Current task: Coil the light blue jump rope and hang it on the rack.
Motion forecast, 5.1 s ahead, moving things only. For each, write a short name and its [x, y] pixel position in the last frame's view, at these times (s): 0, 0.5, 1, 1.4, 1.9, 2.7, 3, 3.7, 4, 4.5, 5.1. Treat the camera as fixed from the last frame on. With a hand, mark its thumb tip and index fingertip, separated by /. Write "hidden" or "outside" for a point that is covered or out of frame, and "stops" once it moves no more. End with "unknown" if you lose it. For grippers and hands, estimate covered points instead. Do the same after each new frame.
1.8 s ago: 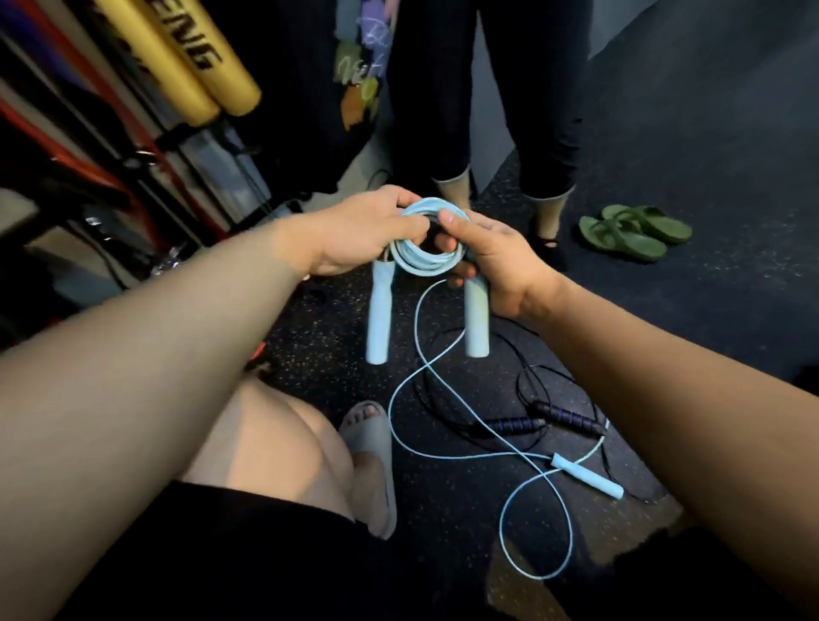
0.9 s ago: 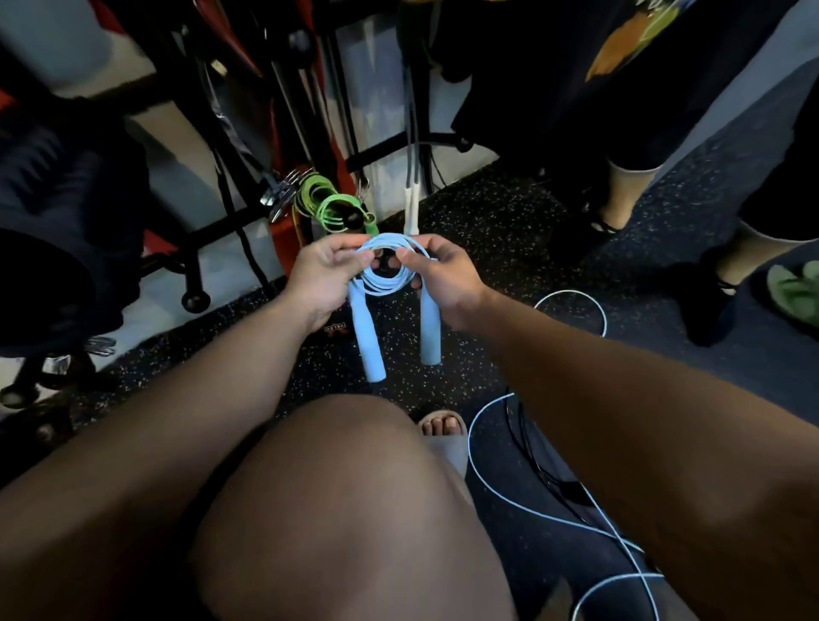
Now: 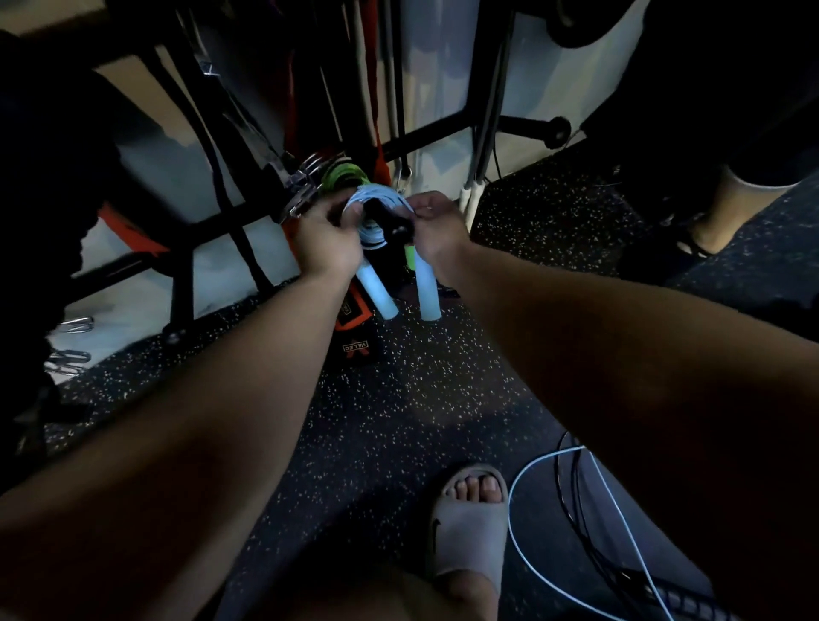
light blue jump rope: [380, 224] [374, 212] [366, 198] stops
light blue jump rope: [569, 512] [569, 512] [569, 512] [569, 512] [569, 512] [569, 512] [569, 512] [612, 577] [604, 566] [683, 554] outside
left hand: [353, 200]/[351, 192] [362, 220]/[342, 226] [426, 284]/[415, 280] [630, 357]/[611, 351] outside outside/[712, 619] outside outside outside outside unknown
right hand: [402, 218]/[404, 214] [414, 222]/[418, 206] [522, 328]/[517, 314] [744, 456]/[755, 454] outside outside outside outside outside outside unknown

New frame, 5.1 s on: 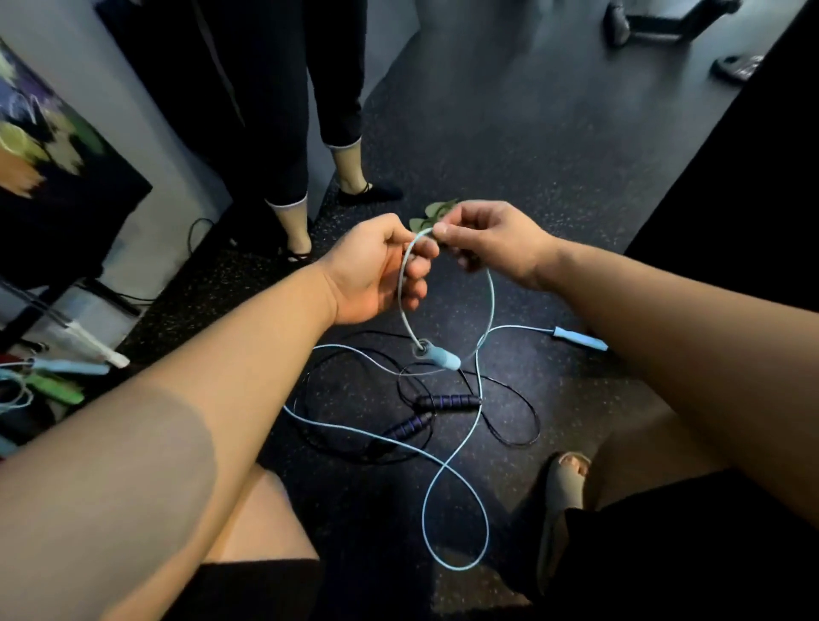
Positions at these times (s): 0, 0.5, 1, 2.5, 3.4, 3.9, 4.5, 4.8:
light blue jump rope: [438, 359] [415, 330] [410, 340] [405, 318] [394, 283] [394, 295] [415, 280] [399, 248]
left hand: [415, 237]/[436, 254] [392, 202]/[421, 182] [408, 240]/[424, 254] [401, 208]/[431, 260] [329, 153]/[396, 167] [385, 195]/[420, 241] [395, 196]/[438, 247] [346, 166]/[418, 188]
right hand: [442, 230]/[449, 243] [426, 281]/[428, 300] [411, 253]/[419, 254] [414, 255]/[427, 258] [428, 282]/[431, 304] [412, 250]/[416, 258] [437, 231]/[452, 258] [431, 265]/[438, 294]

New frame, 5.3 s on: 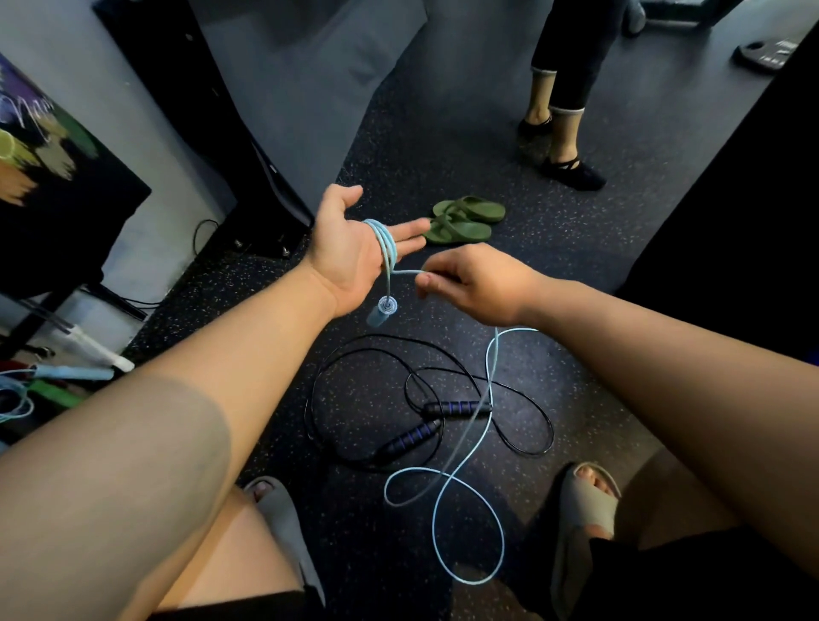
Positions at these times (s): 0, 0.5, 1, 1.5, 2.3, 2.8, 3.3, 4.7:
light blue jump rope: [386, 262] [418, 299] [401, 241] [389, 261] [426, 268] [386, 243] [419, 283] [404, 274]
left hand: [366, 194]/[414, 228] [422, 219]/[452, 297] [338, 165]/[416, 190] [377, 210]/[406, 239] [393, 193]/[441, 246] [361, 180]/[404, 198] [419, 238]/[453, 293] [404, 223]/[432, 279]
right hand: [420, 278]/[427, 294] [441, 259]/[468, 260] [441, 272]/[443, 302] [415, 296]/[423, 312] [450, 244]/[463, 271] [433, 288]/[439, 313] [419, 277]/[446, 290] [427, 271]/[445, 290]

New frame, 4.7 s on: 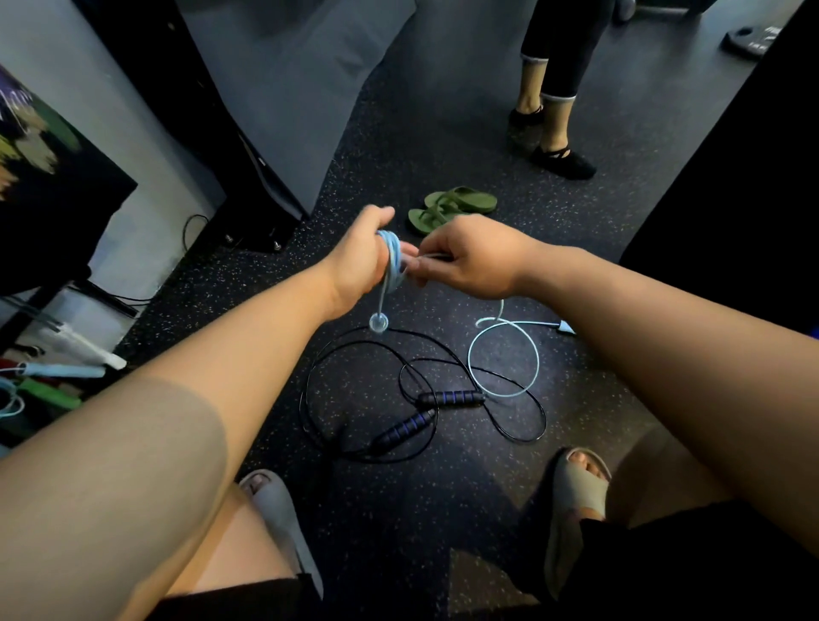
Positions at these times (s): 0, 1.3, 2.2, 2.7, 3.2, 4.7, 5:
light blue jump rope: [392, 262] [347, 220] [409, 256] [359, 213] [396, 249] [391, 253] [397, 294]
left hand: [391, 212]/[421, 267] [287, 131]/[335, 154] [313, 139]/[410, 237] [250, 123]/[366, 153] [377, 152]/[438, 268] [383, 159]/[417, 260] [419, 190]/[422, 309]
right hand: [414, 259]/[433, 278] [410, 282]/[417, 304] [439, 221]/[455, 250] [423, 276]/[427, 296] [411, 260]/[447, 258] [409, 286]/[420, 287] [411, 292]/[437, 264]

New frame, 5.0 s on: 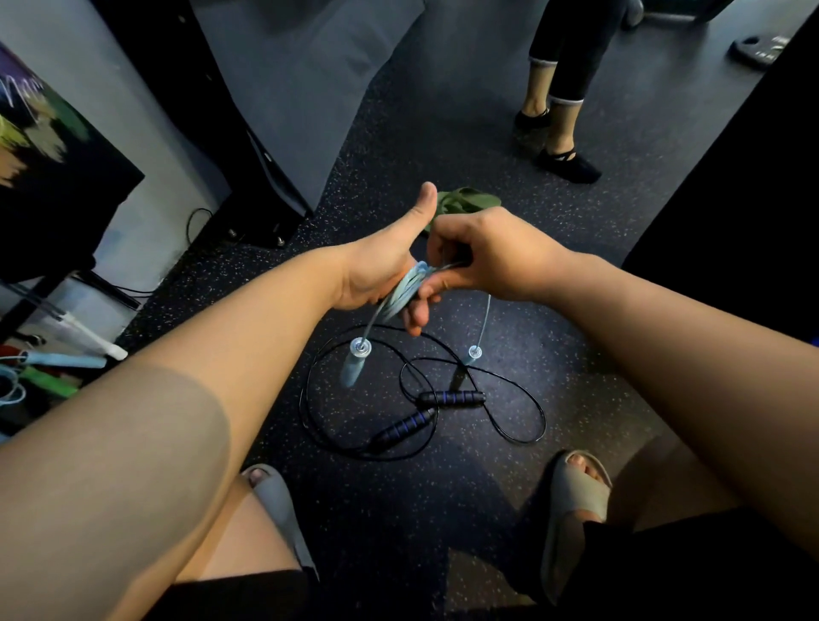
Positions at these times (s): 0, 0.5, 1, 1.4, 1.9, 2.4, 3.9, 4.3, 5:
light blue jump rope: [404, 291] [416, 261] [381, 204] [401, 246] [423, 259] [409, 275] [390, 212] [412, 256] [422, 249]
left hand: [429, 187]/[429, 306] [363, 133]/[420, 252] [290, 113]/[396, 165] [406, 157]/[425, 249] [421, 184]/[436, 287] [415, 190]/[417, 268] [317, 120]/[414, 173] [416, 168]/[450, 283] [355, 129]/[432, 235]
right hand: [419, 288]/[445, 262] [444, 235]/[455, 260] [427, 306]/[427, 316] [418, 275]/[422, 269] [445, 229]/[459, 236] [455, 313]/[469, 314] [425, 297]/[429, 304] [415, 281]/[427, 276] [455, 234]/[467, 248]

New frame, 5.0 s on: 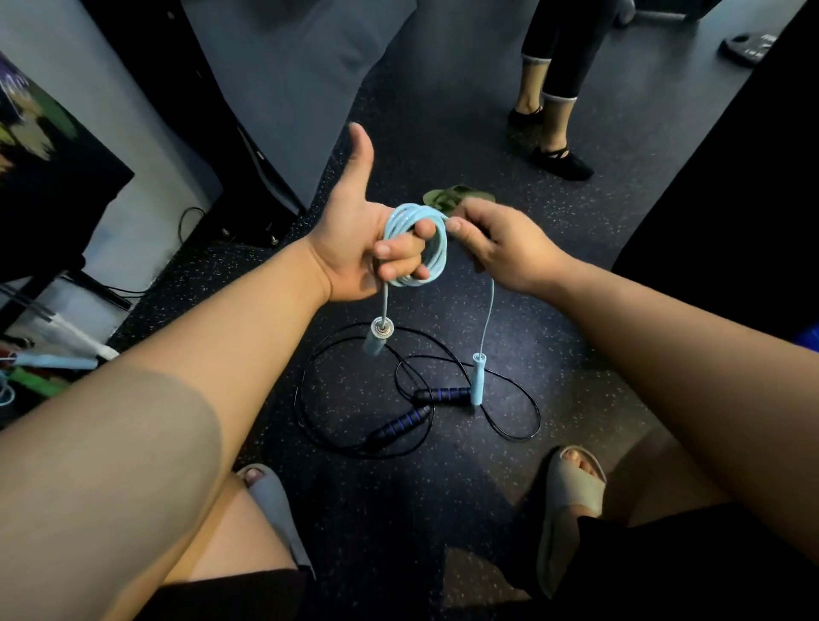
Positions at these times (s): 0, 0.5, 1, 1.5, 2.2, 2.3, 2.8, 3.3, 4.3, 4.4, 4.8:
light blue jump rope: [415, 246] [374, 209] [410, 264] [427, 268] [384, 217] [392, 221] [295, 221] [44, 318] outside outside outside
left hand: [346, 125]/[424, 231] [313, 111]/[398, 166] [432, 175]/[450, 288] [397, 150]/[440, 279] [334, 118]/[404, 201] [354, 127]/[403, 212] [242, 118]/[281, 197] [38, 302]/[72, 297] outside outside outside
right hand: [448, 231]/[460, 245] [419, 283]/[428, 295] [413, 286]/[446, 275] [461, 206]/[492, 234] [417, 270]/[413, 283] [416, 254]/[410, 256] [319, 208]/[313, 229] [95, 296]/[81, 304] outside/[2, 372] [1, 373]/[7, 372] [4, 373]/[9, 371]

